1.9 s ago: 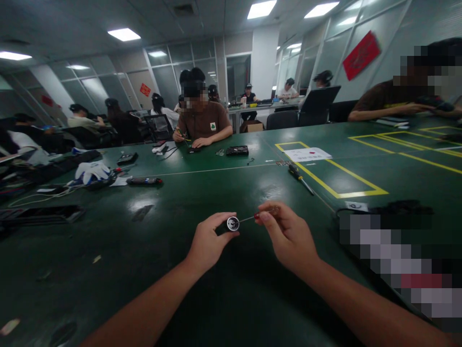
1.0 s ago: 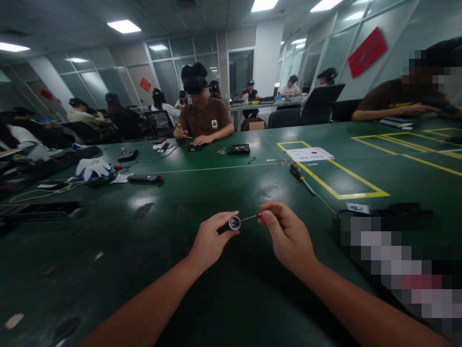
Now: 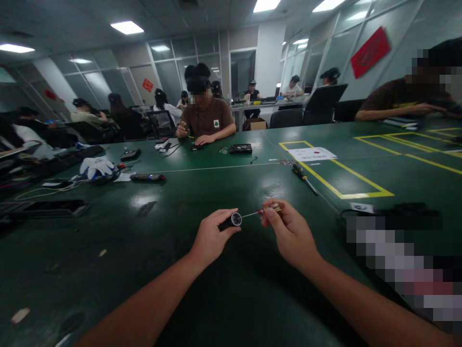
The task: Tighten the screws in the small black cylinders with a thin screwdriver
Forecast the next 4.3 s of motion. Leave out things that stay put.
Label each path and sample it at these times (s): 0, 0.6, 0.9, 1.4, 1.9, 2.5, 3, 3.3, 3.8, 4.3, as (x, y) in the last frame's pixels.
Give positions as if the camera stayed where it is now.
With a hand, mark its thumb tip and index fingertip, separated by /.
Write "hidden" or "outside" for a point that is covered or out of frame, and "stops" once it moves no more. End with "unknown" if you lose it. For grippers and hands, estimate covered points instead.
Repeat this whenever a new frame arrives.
thin red-handled screwdriver: (261, 212) (257, 213) (263, 210) (258, 211) (258, 211) (258, 211) (252, 220) (259, 211) (259, 209) (256, 216)
right hand: (266, 208)/(261, 206) (264, 207)/(259, 207) (272, 197)/(265, 207) (268, 203)/(261, 204) (268, 204)/(261, 204) (268, 204)/(261, 205) (259, 215)/(252, 219) (266, 201)/(261, 205) (266, 201)/(261, 204) (262, 207)/(255, 211)

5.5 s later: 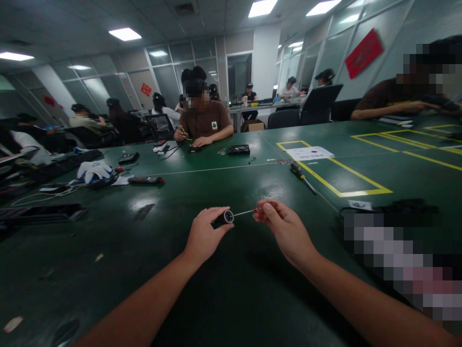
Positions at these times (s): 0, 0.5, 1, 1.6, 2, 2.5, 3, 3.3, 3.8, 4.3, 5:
right hand: (262, 202)/(257, 204) (260, 205)/(252, 211) (264, 200)/(260, 208) (263, 201)/(258, 205) (262, 202)/(257, 206) (263, 202)/(258, 205) (263, 202)/(258, 204) (264, 202)/(258, 203) (264, 201)/(258, 203) (256, 212)/(249, 215) (265, 200)/(261, 204)

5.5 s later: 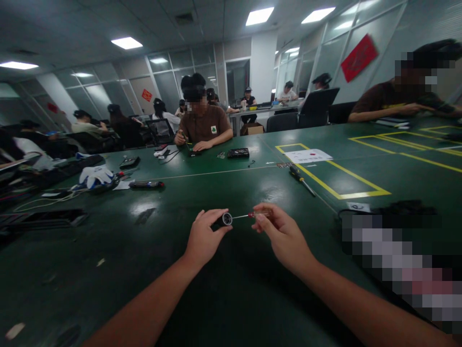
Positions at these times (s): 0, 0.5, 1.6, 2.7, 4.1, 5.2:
right hand: (258, 212)/(252, 210) (262, 205)/(259, 210) (260, 208)/(255, 210) (261, 206)/(256, 207) (263, 202)/(258, 207) (259, 207)/(255, 210)

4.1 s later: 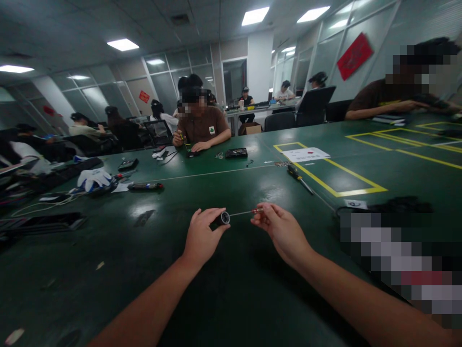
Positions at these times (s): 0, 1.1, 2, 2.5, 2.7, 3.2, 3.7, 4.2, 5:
thin red-handled screwdriver: (255, 211) (252, 214) (251, 213) (254, 215) (255, 212) (253, 214) (249, 219) (251, 218) (268, 204)
left hand: (226, 224)/(226, 209) (225, 224)/(227, 210) (225, 223)/(225, 209) (225, 224)/(226, 210) (224, 224)/(225, 209) (225, 224)/(226, 210) (226, 228)/(232, 216) (226, 228)/(230, 215) (250, 249)/(255, 233)
right hand: (262, 202)/(257, 207) (258, 207)/(254, 210) (256, 208)/(251, 208) (261, 207)/(256, 211) (263, 203)/(258, 208) (260, 205)/(255, 208) (253, 214)/(248, 213) (255, 216)/(249, 214) (274, 200)/(268, 199)

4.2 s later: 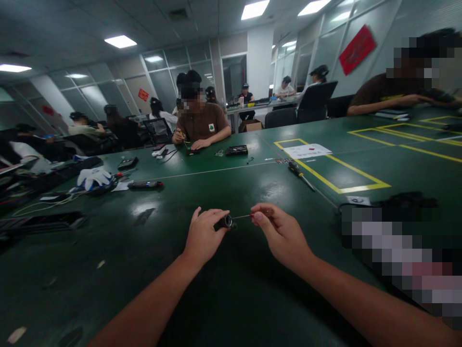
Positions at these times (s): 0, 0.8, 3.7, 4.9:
thin red-handled screwdriver: (252, 215) (269, 201) (261, 210) (260, 211)
left hand: (226, 226)/(230, 213) (251, 246)/(256, 231) unknown
right hand: (255, 213)/(250, 211) (275, 197)/(269, 196) (264, 202)/(258, 205) (263, 202)/(258, 206)

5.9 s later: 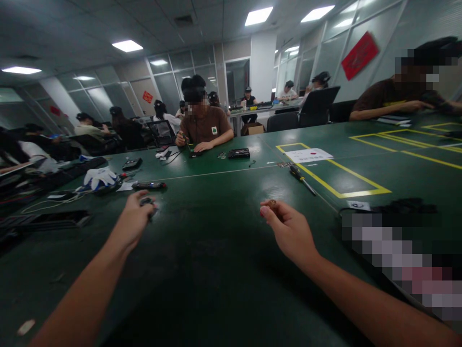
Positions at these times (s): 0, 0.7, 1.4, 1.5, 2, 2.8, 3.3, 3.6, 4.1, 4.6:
thin red-handled screwdriver: (266, 204) (259, 221) (253, 225) (255, 222) (252, 224) stops
right hand: (262, 207)/(259, 207) (263, 218)/(259, 213) (259, 223)/(253, 220) (260, 223)/(254, 218) (257, 224)/(252, 221) stops

